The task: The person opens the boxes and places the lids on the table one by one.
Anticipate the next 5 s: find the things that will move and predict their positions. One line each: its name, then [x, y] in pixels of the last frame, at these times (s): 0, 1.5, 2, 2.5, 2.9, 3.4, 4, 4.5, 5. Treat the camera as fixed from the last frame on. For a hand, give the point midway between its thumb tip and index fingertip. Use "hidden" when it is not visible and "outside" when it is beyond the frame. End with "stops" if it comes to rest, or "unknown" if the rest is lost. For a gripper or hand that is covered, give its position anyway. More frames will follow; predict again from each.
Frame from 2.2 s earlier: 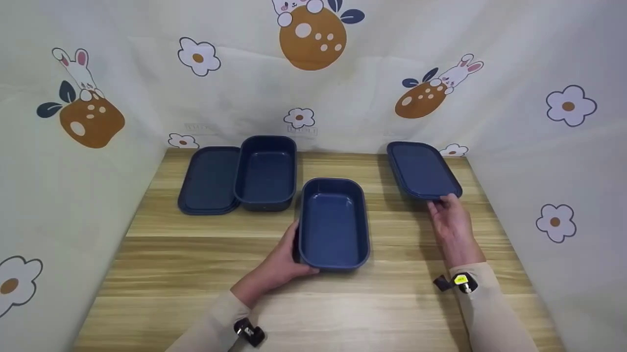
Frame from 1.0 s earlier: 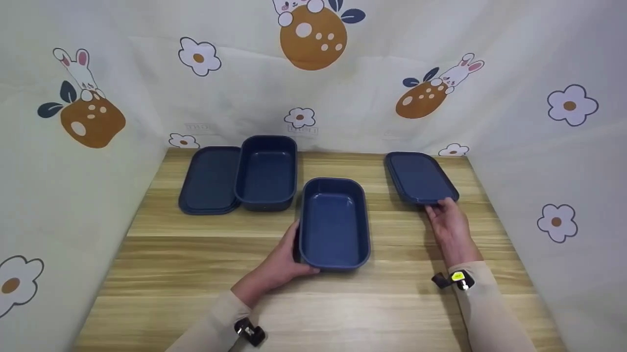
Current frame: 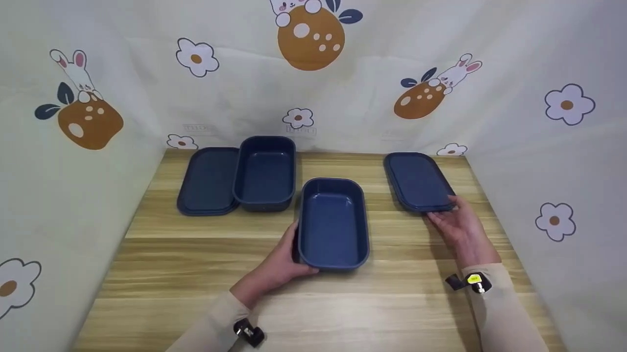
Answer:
dark blue rectangular box: [333, 224] [333, 224] [333, 224] [333, 225] [333, 223] [334, 223] [339, 213] [347, 198] [354, 188]
left hand: [306, 246] [307, 246] [306, 246] [306, 241] [308, 241] [308, 241] [314, 230] [322, 216] [329, 204]
right hand: [439, 200] [429, 204] [369, 232] [357, 242] [354, 245] [354, 243] [359, 233] [367, 218] [371, 208]

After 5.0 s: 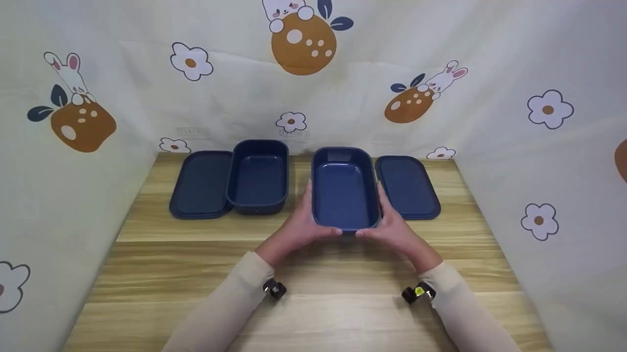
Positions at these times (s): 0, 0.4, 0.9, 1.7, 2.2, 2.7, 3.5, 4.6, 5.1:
dark blue rectangular box: [346, 190] [349, 183] [353, 177] [356, 171] [358, 169] [361, 167] hidden [363, 172] [363, 175]
left hand: [321, 206] [326, 197] [331, 191] [333, 185] [336, 181] [340, 179] unknown
right hand: [363, 210] [368, 201] [371, 195] [374, 189] [377, 185] [380, 183] unknown

